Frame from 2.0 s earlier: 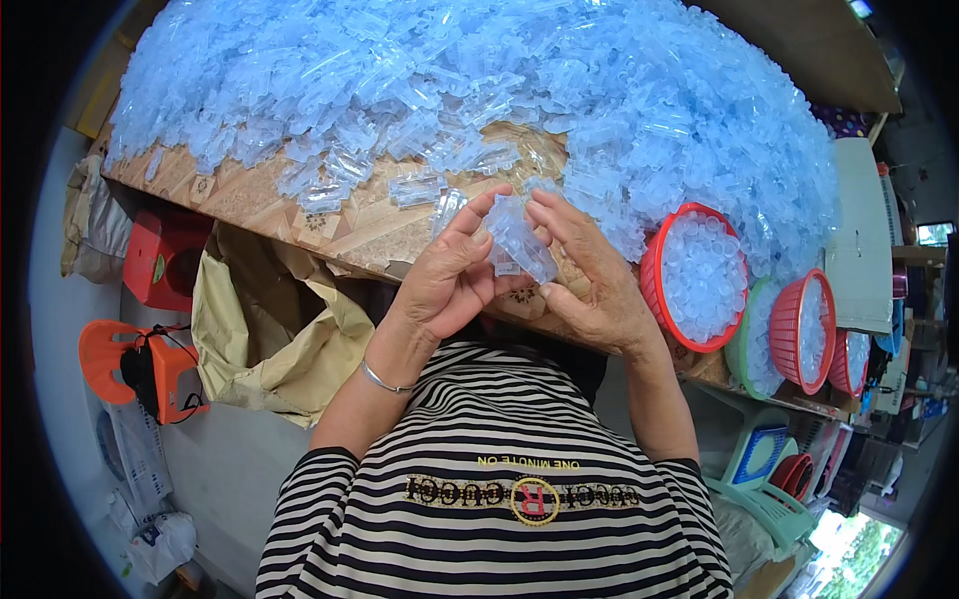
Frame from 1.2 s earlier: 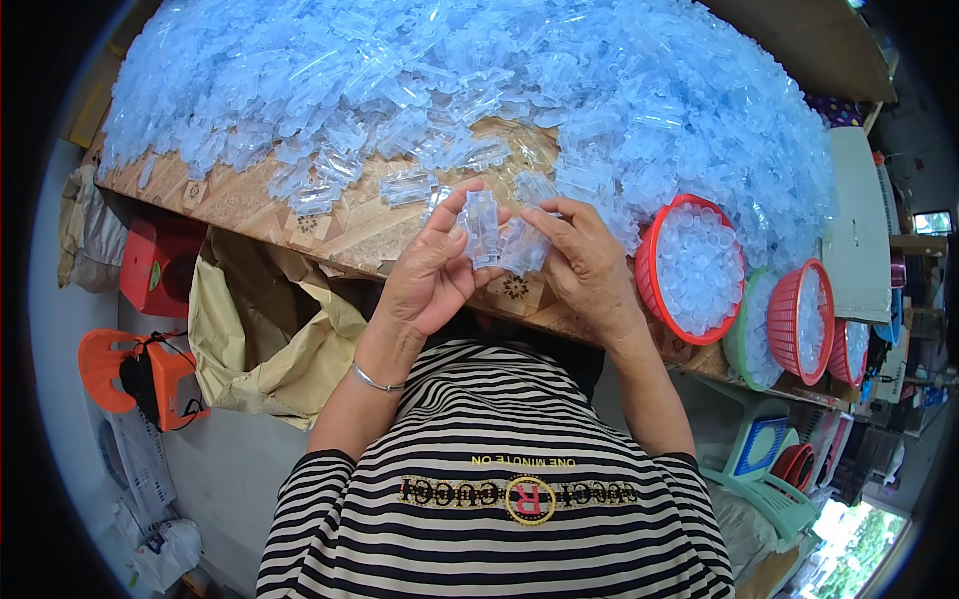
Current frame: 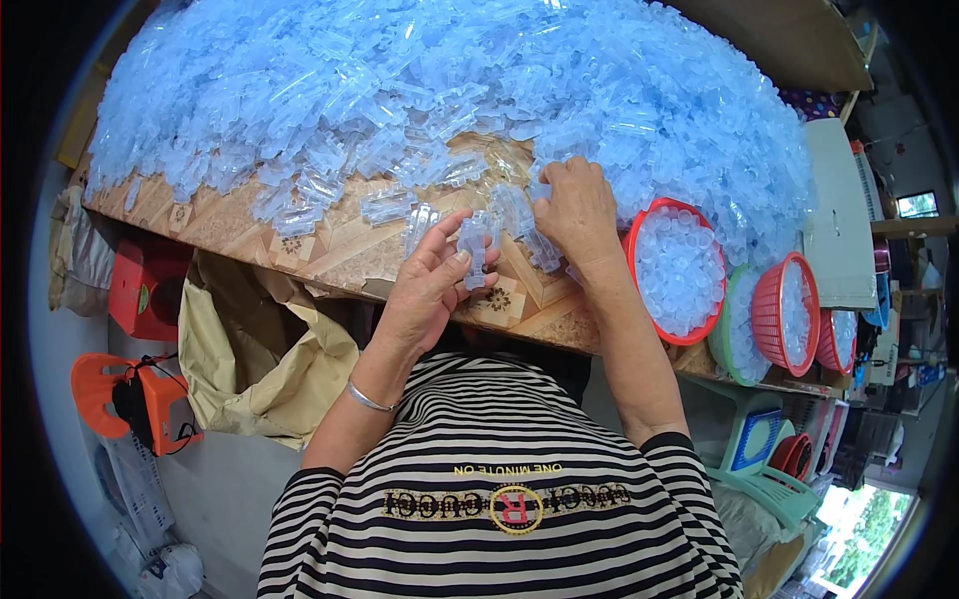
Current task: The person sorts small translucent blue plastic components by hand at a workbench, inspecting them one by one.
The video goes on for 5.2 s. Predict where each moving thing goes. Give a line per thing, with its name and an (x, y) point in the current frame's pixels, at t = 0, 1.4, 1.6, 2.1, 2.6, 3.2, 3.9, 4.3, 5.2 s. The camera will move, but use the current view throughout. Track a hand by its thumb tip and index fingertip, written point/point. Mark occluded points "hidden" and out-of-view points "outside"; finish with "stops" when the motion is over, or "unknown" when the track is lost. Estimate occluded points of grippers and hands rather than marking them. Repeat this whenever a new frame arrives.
translucent blue plastic parts: (472, 252) (478, 223) (483, 228) (469, 236) (468, 236) (471, 239) (471, 224) (471, 227) (495, 236)
left hand: (468, 250)/(469, 215) (460, 223)/(474, 179) (462, 227)/(478, 185) (460, 236)/(468, 199) (462, 236)/(462, 200) (464, 237)/(469, 202) (450, 221)/(459, 183) (450, 221)/(460, 184) (475, 243)/(471, 184)
right hand: (551, 198)/(549, 183) (538, 240)/(543, 166) (527, 263)/(536, 173) (513, 241)/(535, 178) (549, 151)/(559, 126) (558, 135)/(565, 112) (543, 192)/(545, 196) (542, 207)/(550, 196) (486, 270)/(520, 218)

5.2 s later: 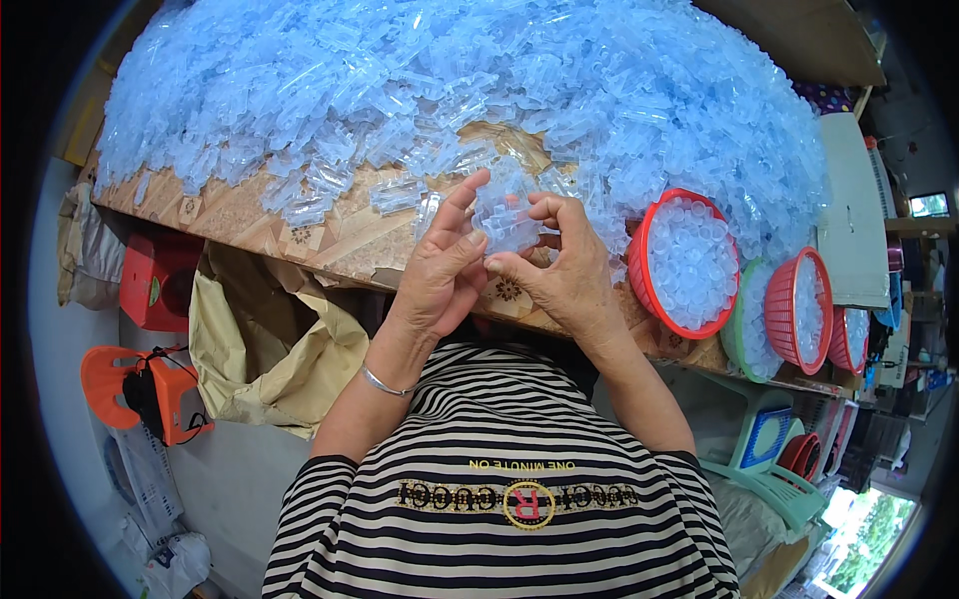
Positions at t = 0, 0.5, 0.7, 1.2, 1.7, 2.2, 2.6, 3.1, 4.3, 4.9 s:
translucent blue plastic parts: (505, 225) (510, 236) (510, 242) (513, 243) (515, 243) (516, 242) (519, 243) (501, 247) (534, 260) (538, 263)
left hand: (484, 232)/(481, 173) (482, 235)/(499, 189) (482, 235)/(501, 192) (486, 234)/(505, 192) (488, 233)/(508, 193) (492, 234)/(511, 195) (527, 262)/(491, 177) (509, 271)/(501, 213) (530, 277)/(529, 238) (529, 288)/(538, 246)
right hand: (495, 260)/(531, 207) (528, 282)/(529, 217) (525, 287)/(519, 223) (529, 288)/(523, 222) (531, 282)/(528, 219) (528, 279)/(524, 221) (530, 268)/(541, 187) (581, 240)/(584, 205) (563, 272)/(557, 251) (555, 253)/(531, 236)

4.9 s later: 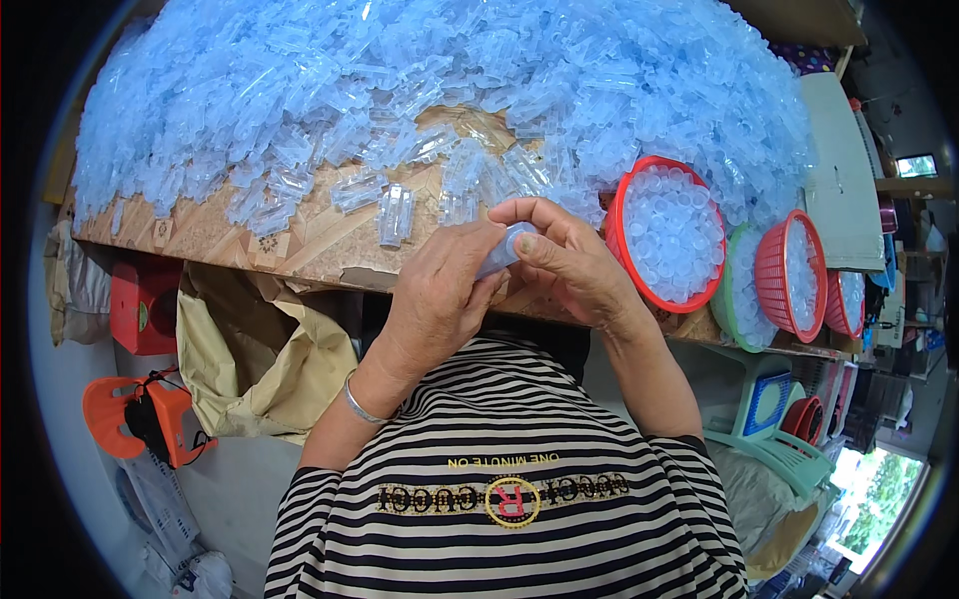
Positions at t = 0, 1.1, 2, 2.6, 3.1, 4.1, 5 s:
translucent blue plastic parts: (503, 249) (261, 231) hidden hidden hidden hidden hidden
translucent blue plastic parts: hidden hidden (461, 189) (452, 239) (450, 222) (449, 219) (446, 187)
left hand: (498, 275)/(502, 230) (271, 248)/(246, 232) (279, 270)/(276, 254) (454, 259)/(440, 236) (438, 229)/(447, 191) (438, 221)/(444, 178) (438, 189)/(439, 148)
right hand: (519, 236)/(495, 220) (485, 197)/(493, 160) (466, 222)/(457, 160) (490, 224)/(482, 215) (526, 177)/(541, 155) (505, 177)/(521, 179) (508, 126)/(509, 110)

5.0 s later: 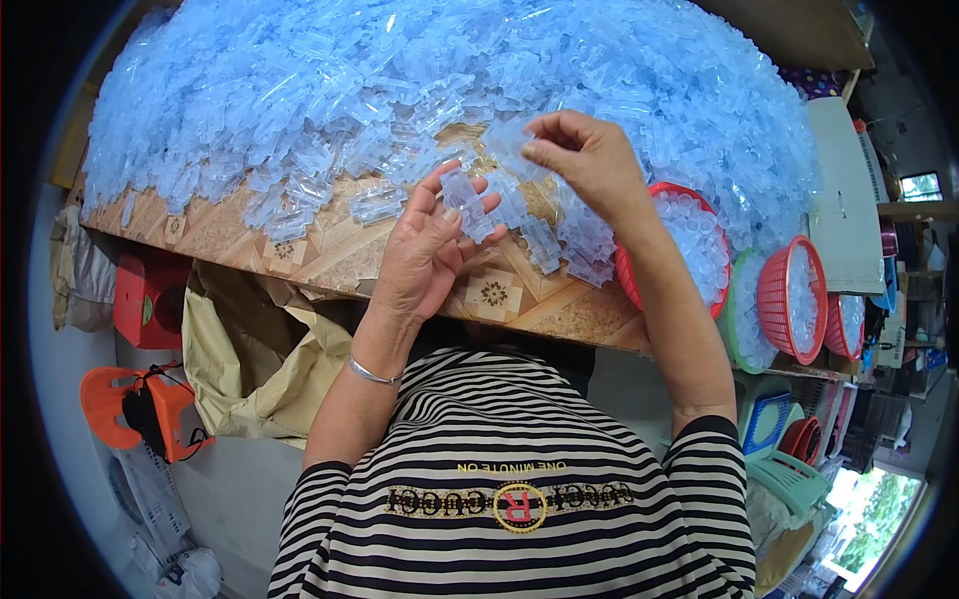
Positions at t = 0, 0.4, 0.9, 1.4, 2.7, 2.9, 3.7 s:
translucent blue plastic parts: (466, 205) (476, 209) (494, 232) (501, 240) (513, 257) (507, 266) (492, 267)
left hand: (460, 208)/(460, 166) (462, 213)/(458, 167) (467, 234)/(480, 184) (481, 245)/(494, 189) (514, 280)/(479, 184) (509, 295)/(500, 223) (498, 286)/(494, 248)
right hand: (528, 148)/(529, 133) (496, 245)/(490, 188) (507, 290)/(498, 210) (509, 300)/(501, 211) (523, 274)/(528, 197) (516, 281)/(513, 235) (657, 217)/(657, 199)

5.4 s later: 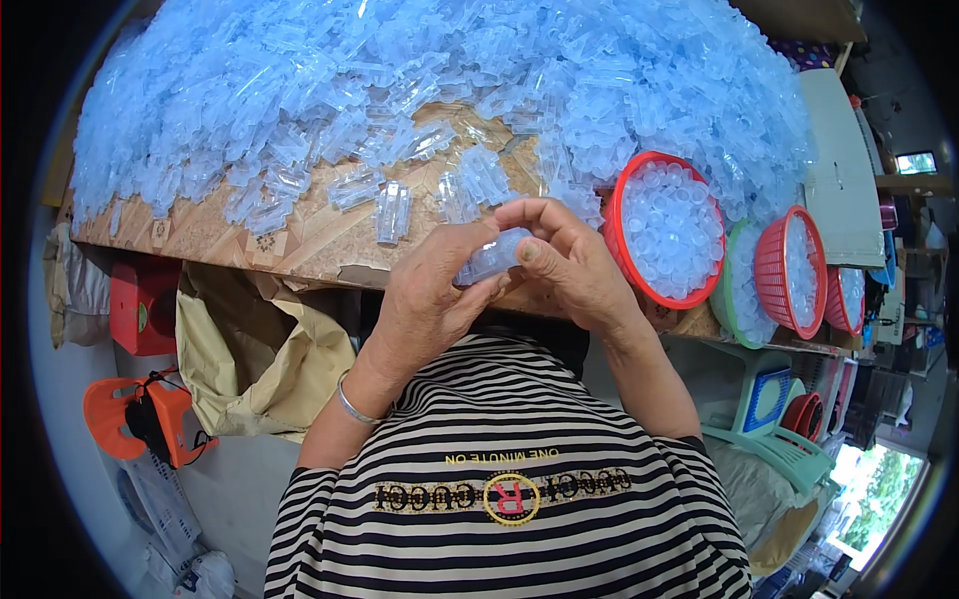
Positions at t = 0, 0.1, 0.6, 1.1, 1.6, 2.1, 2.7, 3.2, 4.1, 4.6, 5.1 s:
translucent blue plastic parts: (493, 256) (497, 257) (496, 265) (374, 238) (262, 322) hidden hidden hidden hidden hidden hidden
translucent blue plastic parts: hidden hidden hidden hidden (486, 176) (479, 167) (427, 255) (434, 236) (473, 230) (473, 229) (470, 237)
left hand: (503, 280)/(497, 235) (499, 280)/(497, 236) (497, 289)/(498, 244) (367, 253)/(336, 222) (261, 322)/(252, 319) (226, 285)/(221, 278) (402, 232)/(448, 215) (406, 211)/(453, 193) (434, 217)/(474, 188) stops
right hand: (521, 244)/(508, 209) (516, 244)/(493, 223) (518, 252)/(490, 229) (497, 222)/(486, 181) (496, 201)/(506, 154) (500, 196)/(503, 156) (495, 252)/(468, 209) (623, 130)/(619, 113) (506, 188)/(499, 184) (496, 263)/(481, 182) (491, 276)/(469, 193)

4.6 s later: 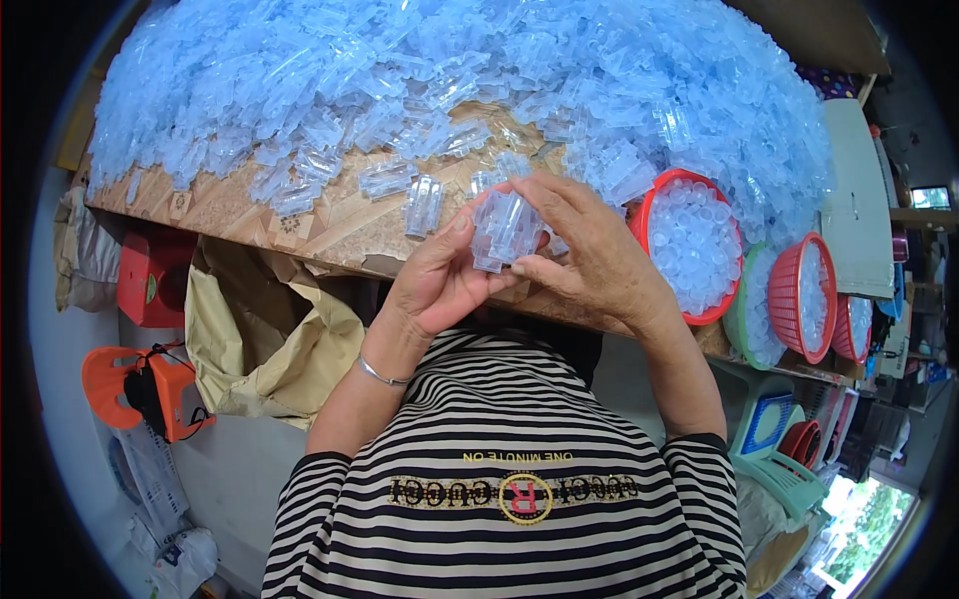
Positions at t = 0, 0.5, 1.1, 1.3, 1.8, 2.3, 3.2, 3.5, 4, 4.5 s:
translucent blue plastic parts: (505, 229) (502, 237) (507, 243) (507, 242) (504, 234) (519, 261) (528, 253) stops
left hand: (465, 215)/(507, 190) (467, 215)/(506, 190) (476, 220)/(514, 193) (478, 222)/(513, 194) (524, 250)/(506, 184) (523, 288)/(513, 199) (524, 274)/(524, 232) (531, 281)/(528, 234) (526, 282)/(533, 236) (521, 283)/(528, 240)
right hand: (525, 264)/(518, 184) (520, 277)/(508, 194) (524, 282)/(505, 201) (526, 280)/(509, 201) (525, 280)/(510, 207) (538, 266)/(531, 225) (649, 240)/(649, 226) (556, 269)/(556, 245) (548, 255)/(527, 226) (539, 256)/(524, 230)

